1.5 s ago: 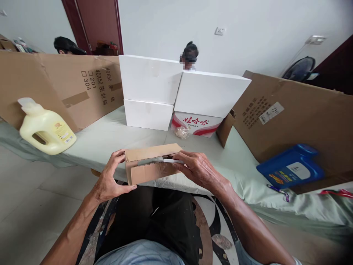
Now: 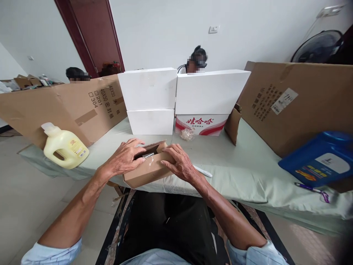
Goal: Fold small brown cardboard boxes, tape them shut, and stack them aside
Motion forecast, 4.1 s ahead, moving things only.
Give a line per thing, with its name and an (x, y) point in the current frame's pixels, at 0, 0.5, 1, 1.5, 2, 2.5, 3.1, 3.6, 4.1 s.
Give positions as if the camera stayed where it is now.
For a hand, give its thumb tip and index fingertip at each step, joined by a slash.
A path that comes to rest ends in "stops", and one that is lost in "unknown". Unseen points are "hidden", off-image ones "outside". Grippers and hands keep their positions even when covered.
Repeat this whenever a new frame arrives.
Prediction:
small brown cardboard box: (149, 166) (148, 165) (148, 165) (148, 163) (149, 165) (154, 164) (155, 159) stops
strip of clear tape: (150, 160) (148, 158) (149, 156) (151, 152) (153, 148) (175, 145) (191, 134) (189, 134) hidden
left hand: (143, 157)/(148, 154) (145, 151)/(145, 158) (142, 161)/(147, 164) (137, 150)/(139, 156) (148, 152)/(149, 154) (147, 152)/(149, 145) (147, 158)/(149, 150) (146, 162)/(149, 153) (148, 160)/(149, 153)
right hand: (160, 160)/(160, 154) (159, 157)/(160, 152) (158, 152)/(158, 149) (159, 148)/(157, 144) (159, 154)/(158, 149) (176, 143)/(177, 150) (187, 130)/(191, 134) (189, 135)/(190, 132) (183, 136)/(184, 133)

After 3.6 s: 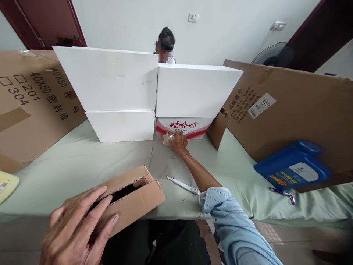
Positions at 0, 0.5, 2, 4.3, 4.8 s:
small brown cardboard box: (124, 199) (126, 204) (106, 227) (236, 126) (220, 130)
left hand: (110, 212)/(113, 197) (111, 210)/(113, 199) (79, 263)/(94, 204) (126, 195)/(124, 191) (127, 195)/(125, 192)
right hand: (171, 139)/(172, 136) (164, 141)/(165, 138) (118, 260)/(135, 213) (231, 137)/(236, 137) (221, 138)/(221, 137)

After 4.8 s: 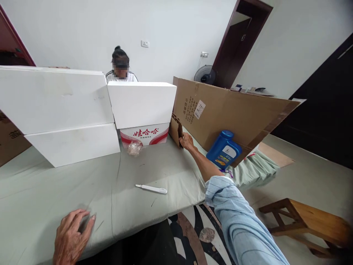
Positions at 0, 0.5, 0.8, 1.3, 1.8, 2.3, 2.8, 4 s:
small brown cardboard box: hidden hidden hidden outside outside outside (15, 141) hidden
white utility knife: (152, 189) (152, 189) (152, 189) (142, 187) (124, 187) (122, 178) (124, 177) (135, 176)
left hand: (91, 216)/(89, 215) (91, 211)/(92, 210) (94, 207)/(92, 206) (89, 224)/(93, 214) (74, 241)/(81, 231) (31, 174)/(24, 169) (37, 131)/(29, 126) outside

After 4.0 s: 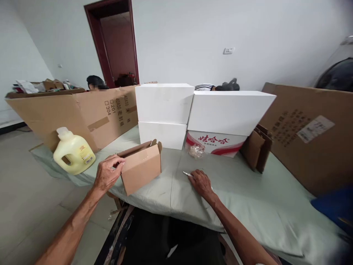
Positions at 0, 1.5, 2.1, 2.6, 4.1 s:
small brown cardboard box: (141, 167) (159, 247) (167, 221) (155, 211) (133, 224)
white utility knife: (194, 178) (202, 189) hidden hidden (170, 187)
left hand: (123, 161)/(125, 163) (128, 173)/(127, 168) (134, 201)/(137, 182) (139, 201)/(133, 167) (141, 208)/(134, 183)
right hand: (187, 174)/(188, 177) (184, 200)/(178, 178) (193, 174)/(178, 179) (183, 185)/(180, 188) (174, 186)/(178, 192)

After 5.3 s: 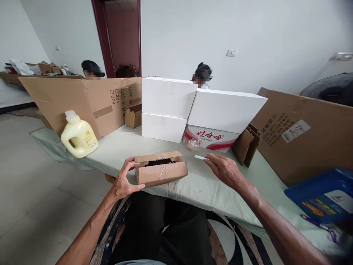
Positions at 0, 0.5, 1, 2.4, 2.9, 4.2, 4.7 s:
small brown cardboard box: (161, 169) (159, 167) (159, 169) (158, 165) (159, 176) (157, 170) (159, 173)
white utility knife: (203, 159) (200, 184) stops
strip of clear tape: (162, 171) (159, 168) (162, 166) (138, 143) (143, 152) (162, 157) (168, 156)
left hand: (142, 185)/(139, 166) (140, 181)/(140, 155) (150, 168)/(153, 155) (139, 141)/(137, 140) (149, 151)/(150, 152) (169, 153)/(160, 149) (175, 156)/(165, 153)
right hand: (202, 161)/(201, 164) (189, 165)/(186, 163) (170, 159)/(170, 164) (166, 159)/(168, 143) (171, 175)/(171, 167) (167, 161)/(168, 151) (168, 162)/(168, 164)

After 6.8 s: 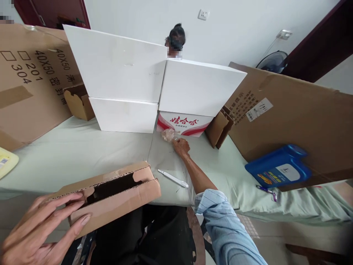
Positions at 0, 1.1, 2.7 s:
small brown cardboard box: (108, 197) (110, 191) (214, 137)
left hand: (81, 209)/(86, 205) (89, 212)/(106, 176) (102, 157)/(81, 142)
right hand: (173, 140)/(177, 142) (123, 212)/(134, 180) (236, 189)/(224, 173)

